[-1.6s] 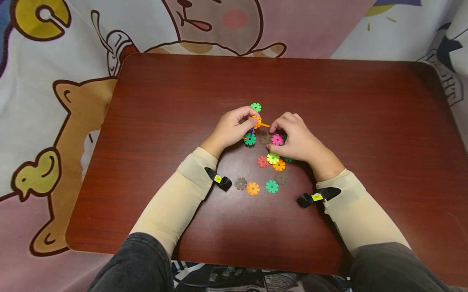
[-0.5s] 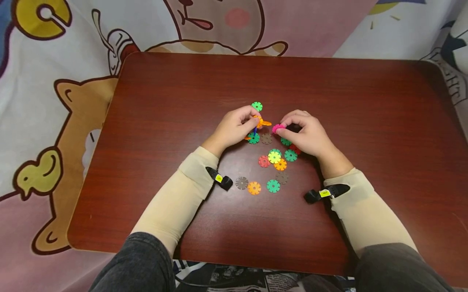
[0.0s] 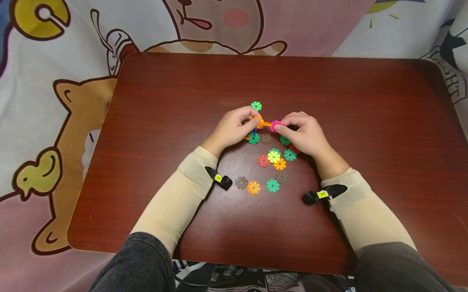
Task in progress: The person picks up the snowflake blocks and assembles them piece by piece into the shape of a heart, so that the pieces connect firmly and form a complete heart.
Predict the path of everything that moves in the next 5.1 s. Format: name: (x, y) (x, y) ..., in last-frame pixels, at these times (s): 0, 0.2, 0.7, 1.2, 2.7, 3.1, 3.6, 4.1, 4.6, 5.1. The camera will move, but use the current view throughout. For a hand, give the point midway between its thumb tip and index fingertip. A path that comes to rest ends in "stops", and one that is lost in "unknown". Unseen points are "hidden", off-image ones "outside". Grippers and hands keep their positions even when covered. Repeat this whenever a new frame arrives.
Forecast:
multicolored snowflake block chain: (256, 131) (256, 131) (256, 132) (256, 130) (255, 129) (257, 130) (256, 137) (254, 139) (252, 141) (251, 142)
pink snowflake block: (276, 126) (275, 126) (274, 127) (274, 123) (274, 122) (274, 120) (271, 124) (266, 125) (263, 125) (263, 127)
green snowflake block: (285, 140) (285, 140) (285, 140) hidden (285, 132) (281, 129) (281, 129) (276, 128) (272, 128) (271, 130)

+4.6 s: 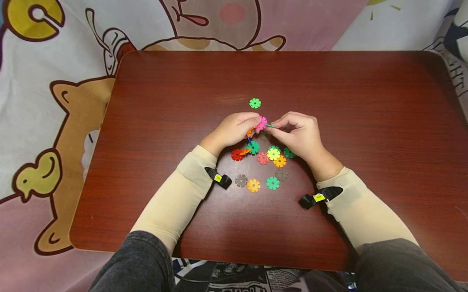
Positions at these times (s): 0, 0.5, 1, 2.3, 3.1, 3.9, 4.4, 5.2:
yellow snowflake block: (273, 153) (273, 153) (273, 153) (276, 131) (277, 125) (276, 127) stops
green snowflake block: (275, 148) (275, 148) (275, 148) (274, 137) stops
right hand: (276, 130) (274, 131) (273, 134) (282, 130) (286, 125) (283, 126) (283, 127) (280, 123)

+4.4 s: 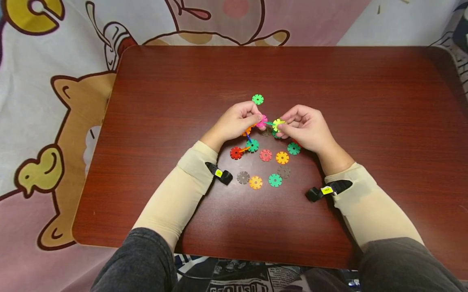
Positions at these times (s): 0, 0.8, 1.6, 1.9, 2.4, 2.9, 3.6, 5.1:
pink snowflake block: (262, 121) (257, 117) (253, 110) (254, 109) (254, 109) (254, 110) (253, 113) (251, 113)
green snowflake block: (269, 124) (268, 125) (266, 115) (265, 114) (265, 114) (265, 116) hidden hidden
yellow snowflake block: (278, 125) (275, 124) (273, 115) (272, 113) (273, 114) (273, 116) (272, 117) (270, 118)
green snowflake block: (276, 134) (276, 134) (279, 131) (282, 122) (287, 119) (286, 118) (284, 119) (278, 121)
left hand: (267, 119) (272, 121) (272, 111) (271, 110) (271, 112) (271, 113) (272, 117) (271, 119)

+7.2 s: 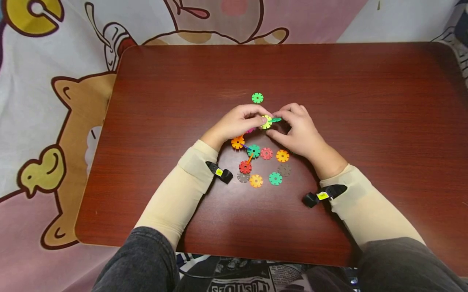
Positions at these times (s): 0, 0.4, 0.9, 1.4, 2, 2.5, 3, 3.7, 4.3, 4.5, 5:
multicolored snowflake block chain: (243, 143) (241, 143) (240, 143) (239, 144) (239, 144) (240, 144) (239, 144) (238, 144) (243, 141) (253, 121) (265, 105)
pink snowflake block: (250, 131) (249, 130) (249, 130) (248, 131) (247, 130) (246, 130) (246, 131) (244, 131) (248, 127) (249, 106) (267, 94)
green snowflake block: hidden hidden (256, 126) hidden hidden hidden hidden hidden hidden (262, 107) (277, 94)
yellow snowflake block: (266, 122) (265, 123) (265, 124) (262, 123) (262, 123) (261, 122) (261, 123) (259, 124) (262, 118) (270, 106) (287, 94)
green snowflake block: (276, 120) (275, 122) (275, 123) (273, 122) (272, 120) (272, 121) (270, 121) (269, 121) (272, 115) (281, 107) (298, 97)
brown snowflake block: hidden hidden hidden (284, 119) (283, 117) (281, 119) (279, 120) (278, 120) (280, 115) (287, 108) (303, 100)
left hand: (274, 119) (273, 119) (273, 118) (268, 120) (266, 120) (265, 120) (265, 120) (265, 122) (268, 111) (265, 101) (270, 112)
right hand: (276, 125) (273, 127) (275, 128) (287, 114) (290, 113) (287, 114) (285, 115) (282, 117) (285, 110) (294, 102) (311, 93)

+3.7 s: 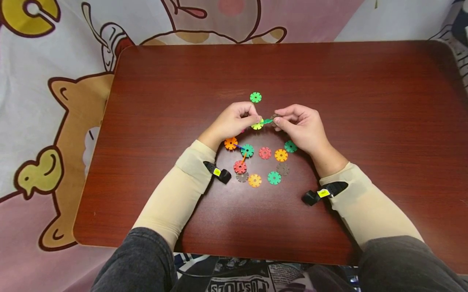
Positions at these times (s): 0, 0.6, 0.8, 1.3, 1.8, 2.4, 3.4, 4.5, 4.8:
multicolored snowflake block chain: (236, 144) (242, 141) (251, 120) (263, 104) (267, 104) (272, 106) (273, 106) (278, 108) (278, 108)
pink snowflake block: (243, 131) (246, 127) (247, 106) (265, 94) (272, 94) (279, 97) (279, 96) (284, 97) (284, 98)
green snowflake block: hidden hidden (261, 107) (275, 93) (280, 95) (287, 100) (288, 99) (293, 99) (293, 99)
yellow snowflake block: (257, 123) (261, 117) (269, 105) (285, 93) (288, 95) (294, 103) (296, 101) (302, 101) (301, 101)
green snowflake block: (268, 121) (270, 115) (279, 106) (296, 96) (298, 99) (302, 107) (305, 104) (311, 104) (311, 104)
brown snowflake block: (276, 119) (279, 115) (285, 108) (301, 99) (305, 100) (304, 112) (312, 109) (318, 108) (318, 108)
red snowflake block: hidden hidden (296, 139) (296, 139) (296, 139) (295, 137) (285, 128) (275, 132) (274, 132)
left hand: (263, 121) (266, 111) (263, 100) (268, 112) (269, 114) (266, 118) (268, 120) (276, 120) (276, 122)
right hand: (281, 116) (283, 109) (292, 101) (309, 92) (310, 97) (302, 135) (289, 128) (280, 135) (280, 135)

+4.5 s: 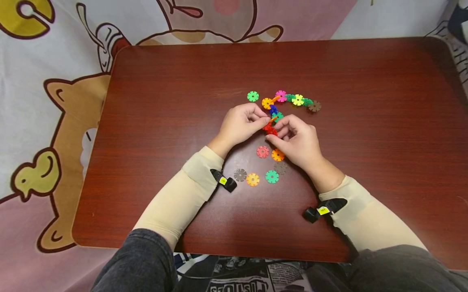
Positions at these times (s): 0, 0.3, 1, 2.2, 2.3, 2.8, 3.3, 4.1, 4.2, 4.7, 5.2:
green snowflake block: (285, 145) (285, 145) (285, 145) (285, 145) (280, 145) (283, 139) (283, 132) (276, 140) stops
right hand: (278, 133) (277, 133) (279, 133) (288, 146) (288, 145) (286, 140) (288, 132) (284, 145) stops

